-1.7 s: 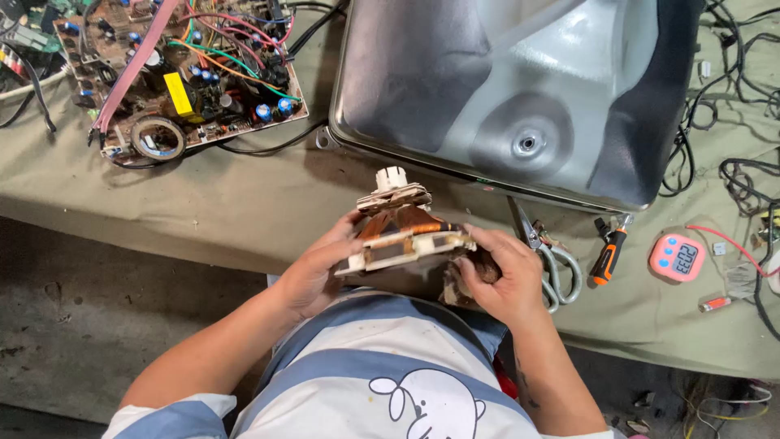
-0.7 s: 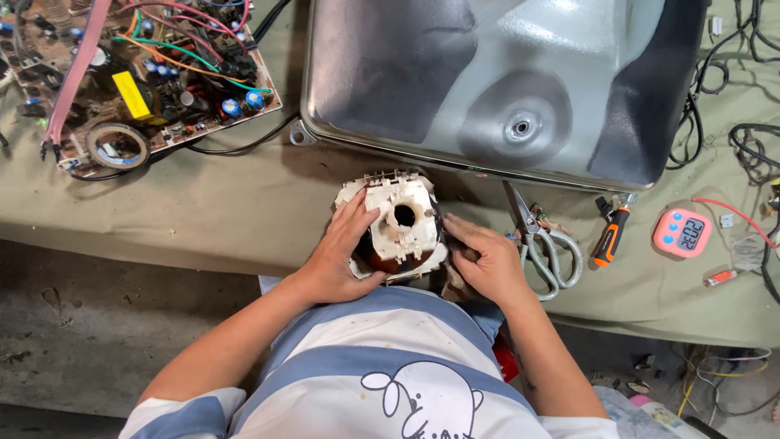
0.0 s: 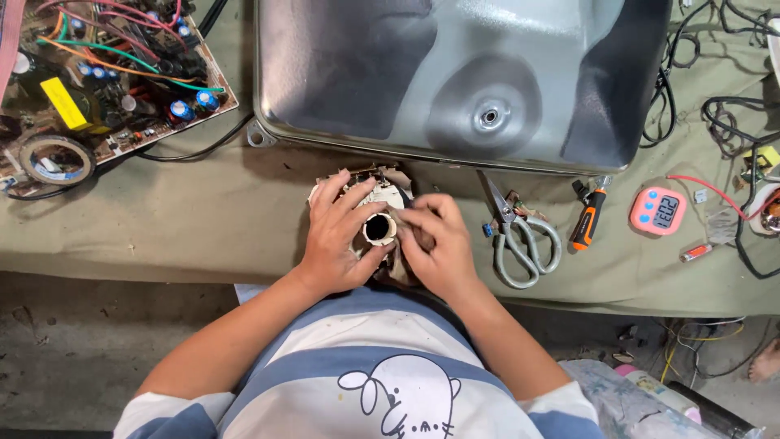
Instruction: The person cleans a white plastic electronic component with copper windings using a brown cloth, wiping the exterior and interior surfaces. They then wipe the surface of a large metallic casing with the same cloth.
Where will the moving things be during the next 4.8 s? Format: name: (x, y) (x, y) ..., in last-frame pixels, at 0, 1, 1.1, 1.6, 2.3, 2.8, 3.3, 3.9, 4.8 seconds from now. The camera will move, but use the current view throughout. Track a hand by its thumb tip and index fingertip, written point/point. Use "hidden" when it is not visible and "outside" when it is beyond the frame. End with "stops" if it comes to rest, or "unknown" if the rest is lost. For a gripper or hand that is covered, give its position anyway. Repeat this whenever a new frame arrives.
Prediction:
brown cloth: (408, 254) (411, 231) (411, 235) (414, 236) (436, 244) (418, 233) (424, 232) (426, 235) (414, 244)
right hand: (402, 229)/(399, 214) (394, 209)/(385, 193) (403, 225)/(392, 207) (417, 220)/(396, 208) (432, 215)/(420, 203) (424, 194)/(423, 187) (422, 200)/(422, 195) (424, 206)/(424, 200) (410, 213)/(408, 204)

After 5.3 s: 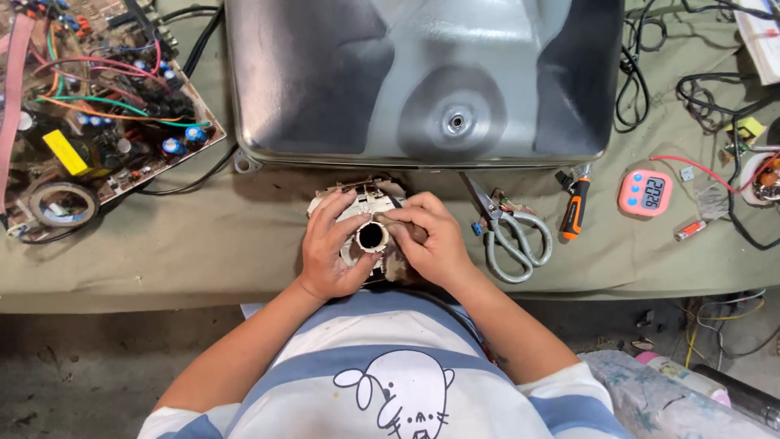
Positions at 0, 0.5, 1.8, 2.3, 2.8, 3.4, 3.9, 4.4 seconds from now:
brown cloth: (401, 250) (395, 265) (405, 269) (401, 255) (395, 267) (401, 256) (399, 263) (407, 261)
right hand: (392, 225)/(389, 216) (395, 246)/(391, 235) (402, 255)/(396, 257) (400, 246)/(396, 245) (401, 267)/(395, 264) (401, 256)/(396, 249) (401, 265)/(395, 264) (415, 239)/(406, 229)

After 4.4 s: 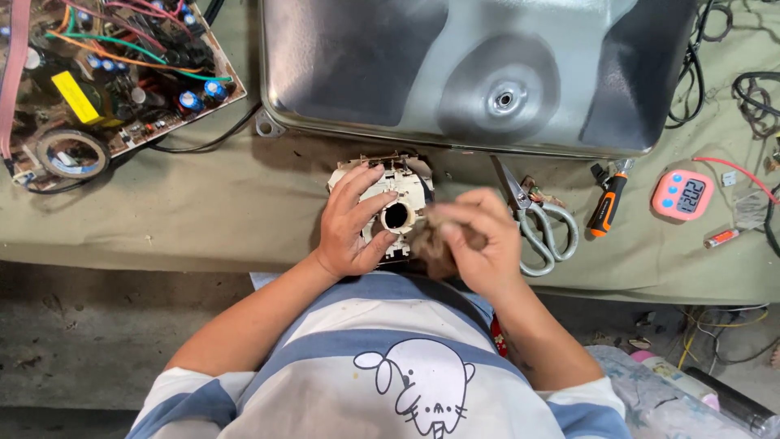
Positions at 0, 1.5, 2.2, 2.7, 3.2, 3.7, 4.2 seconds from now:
brown cloth: (434, 245) (408, 238) (426, 259) (429, 254) (432, 243) (421, 255) (423, 240)
right hand: (446, 222)/(436, 211) (410, 243)/(422, 246) (428, 261)/(417, 243) (432, 242)/(416, 225) (430, 239)/(421, 220) (412, 256)/(407, 238) (421, 260)/(413, 243)

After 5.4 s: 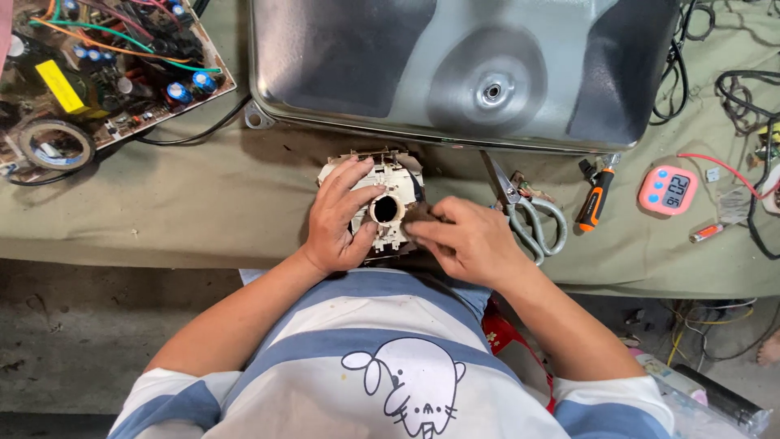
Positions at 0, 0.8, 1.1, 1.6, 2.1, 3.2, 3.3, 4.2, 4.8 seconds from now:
brown cloth: (419, 222) (438, 206) (443, 190) (435, 213) (437, 209) (363, 286) (353, 289) (351, 185) (346, 188)
left hand: (373, 226)/(383, 190) (374, 225)/(382, 189) (372, 225)/(382, 189) (372, 225)/(381, 189) (372, 225)/(381, 189) (359, 296)/(350, 273) (350, 293)/(340, 291) (354, 209)/(362, 192) (350, 214)/(360, 200)
right hand: (420, 237)/(413, 231) (416, 242)/(400, 234) (427, 230)/(401, 229) (413, 240)/(405, 235) (415, 240)/(406, 238) (369, 366)/(349, 284) (370, 347)/(362, 264) (373, 228)/(391, 181) (372, 229)/(388, 183)

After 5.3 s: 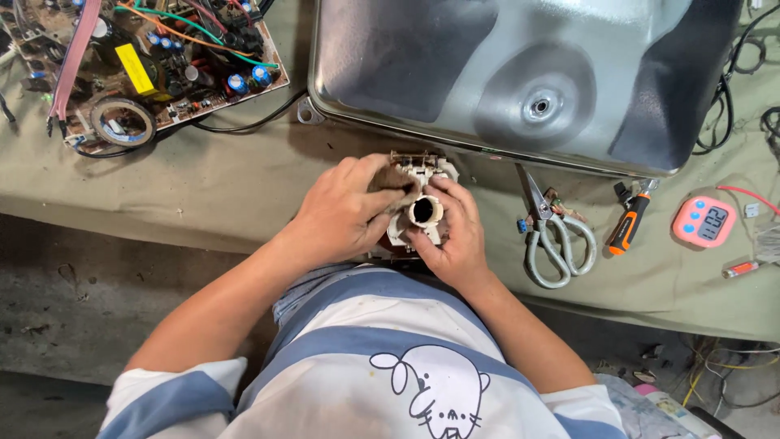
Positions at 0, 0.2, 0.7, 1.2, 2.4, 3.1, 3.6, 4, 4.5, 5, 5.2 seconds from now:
brown cloth: (388, 185) (386, 187) (357, 213) (345, 218) (363, 213) (353, 214) (327, 231) (315, 215) (345, 233) (332, 243) (350, 256)
left hand: (391, 210)/(400, 196) (388, 212)/(398, 198) (372, 237)/(382, 230) (374, 247)/(371, 253) (383, 235)/(384, 240) (358, 233)/(358, 235) (330, 239)/(328, 242) (332, 238)/(321, 236) (364, 232)/(356, 234) (342, 225)/(325, 224) (373, 230)/(373, 223)
right hand: (408, 231)/(429, 189) (406, 235)/(428, 192) (408, 232)/(427, 193) (409, 232)/(428, 192) (421, 231)/(427, 190) (422, 227)/(429, 191) (423, 236)/(430, 193) (424, 234)/(431, 192) (421, 229)/(429, 190) stops

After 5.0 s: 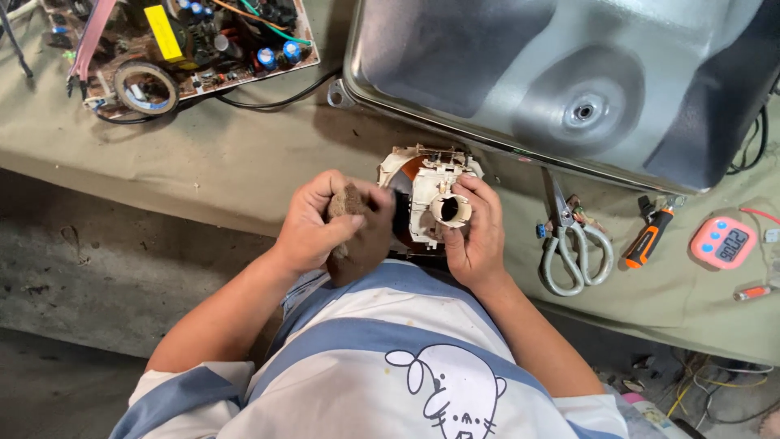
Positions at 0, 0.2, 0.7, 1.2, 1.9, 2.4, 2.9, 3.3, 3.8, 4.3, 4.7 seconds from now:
white plastic deflection yoke with copper windings: (430, 200) (433, 202) (436, 200) (437, 200) (437, 198) (441, 199) (452, 203) stops
brown cloth: (357, 234) (373, 248) (354, 218) (348, 227) (344, 217) (340, 213) (344, 222) (343, 218) (337, 217) (326, 219) (323, 219)
left hand: (369, 216)/(351, 214) (397, 224)/(399, 217) (401, 226)/(416, 221) (407, 246)/(412, 242) (414, 232)/(418, 232) (408, 233)/(419, 228) (408, 242)/(429, 233) (412, 245)/(429, 230) (411, 241)/(419, 234) (389, 245)/(405, 235) (388, 246)/(412, 235)
right hand: (446, 227)/(455, 189) (445, 226)/(456, 188) (446, 225)/(456, 187) (448, 227)/(456, 186) (450, 230)/(457, 185) (452, 228)/(459, 186) (467, 232)/(465, 189) stops

